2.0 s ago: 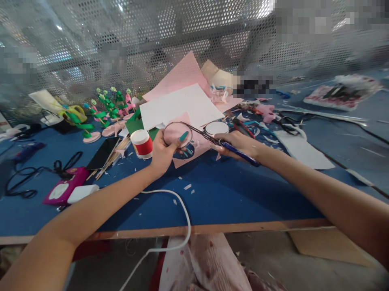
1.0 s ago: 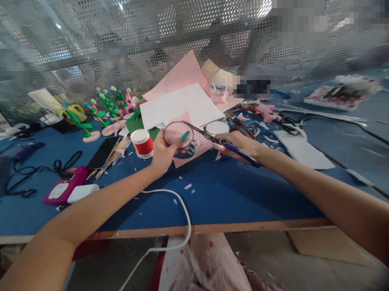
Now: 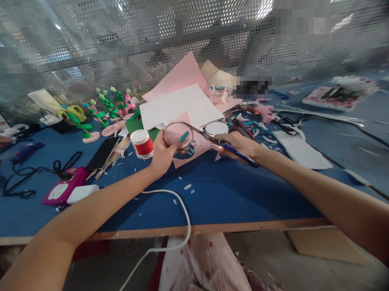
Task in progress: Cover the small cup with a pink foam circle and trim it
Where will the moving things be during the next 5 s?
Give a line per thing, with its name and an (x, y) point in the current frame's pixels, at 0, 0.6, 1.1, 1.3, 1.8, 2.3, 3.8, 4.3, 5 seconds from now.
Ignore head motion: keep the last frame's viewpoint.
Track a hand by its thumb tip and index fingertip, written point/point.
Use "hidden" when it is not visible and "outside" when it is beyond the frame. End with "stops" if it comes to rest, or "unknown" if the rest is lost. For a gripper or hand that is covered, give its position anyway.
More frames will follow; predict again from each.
left hand: (187, 137)/(174, 132) (184, 136)/(172, 132) (185, 136)/(173, 130) (185, 136)/(173, 130) (185, 136)/(173, 131) (187, 138)/(174, 132) (191, 140)/(180, 134) (185, 137)/(179, 134) (189, 140)/(184, 140)

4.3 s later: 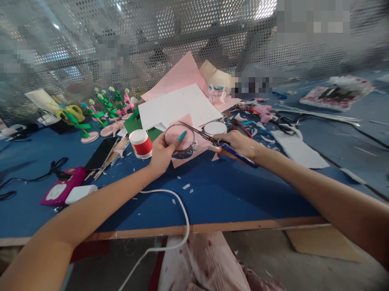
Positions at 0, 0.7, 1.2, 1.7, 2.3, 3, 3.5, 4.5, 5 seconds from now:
large blue-handled scissors: (218, 143) (218, 143) (217, 143) (218, 143) (219, 137) (220, 129) (216, 136) (218, 143) (219, 142)
left hand: (184, 137)/(177, 133) (187, 139)/(183, 140) (188, 140)/(183, 139) (188, 141)/(182, 141) (188, 140)/(182, 134) (186, 140)/(175, 132) (181, 139)/(170, 128) (180, 141)/(169, 133) (181, 144)/(171, 134)

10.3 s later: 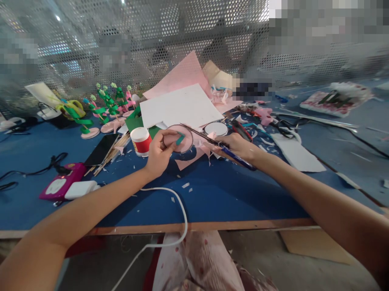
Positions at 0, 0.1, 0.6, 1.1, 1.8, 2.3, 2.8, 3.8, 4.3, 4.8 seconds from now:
round cup with pink foam cover: (179, 138) (178, 138) (180, 140) (178, 139) (179, 138) (179, 139) (181, 140) (182, 141) (181, 140) (186, 145)
large blue-handled scissors: (218, 144) (218, 144) (218, 145) (218, 144) (217, 145) (218, 144) (217, 145) (218, 145) (219, 142) (221, 136)
left hand: (181, 141)/(176, 134) (179, 140)/(175, 134) (181, 143)/(178, 135) (179, 139)/(176, 132) (184, 145)/(176, 133) (184, 145)/(176, 134) (184, 148)/(179, 135) (185, 149)/(180, 136) (186, 147)/(177, 134) (189, 150)/(176, 133)
right hand: (208, 149)/(220, 151) (208, 149)/(220, 152) (208, 150)/(219, 153) (208, 149)/(220, 152) (208, 149)/(220, 152) (208, 148)/(219, 151) (207, 150)/(219, 151) (207, 150)/(218, 152) (208, 147)/(215, 147) (208, 140)/(221, 147)

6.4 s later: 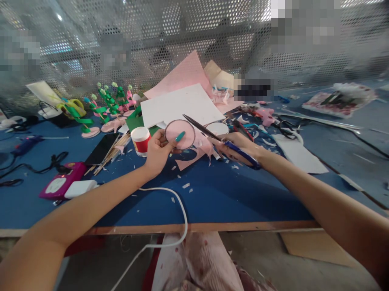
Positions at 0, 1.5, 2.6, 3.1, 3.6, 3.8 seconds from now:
round cup with pink foam cover: (180, 134) (182, 137) (180, 137) (182, 140) (189, 147) (192, 150)
large blue-handled scissors: (222, 141) (222, 143) (221, 143) (222, 137) (223, 130) (213, 137)
left hand: (181, 138)/(172, 134) (185, 142)/(175, 137) (182, 137)/(175, 135) (183, 139)/(175, 132) (189, 150)/(179, 136) (190, 153)/(181, 137)
right hand: (212, 148)/(224, 152) (210, 149)/(223, 153) (209, 150)/(225, 154) (207, 140)/(225, 148) (207, 138)/(216, 146) (203, 151)/(204, 146)

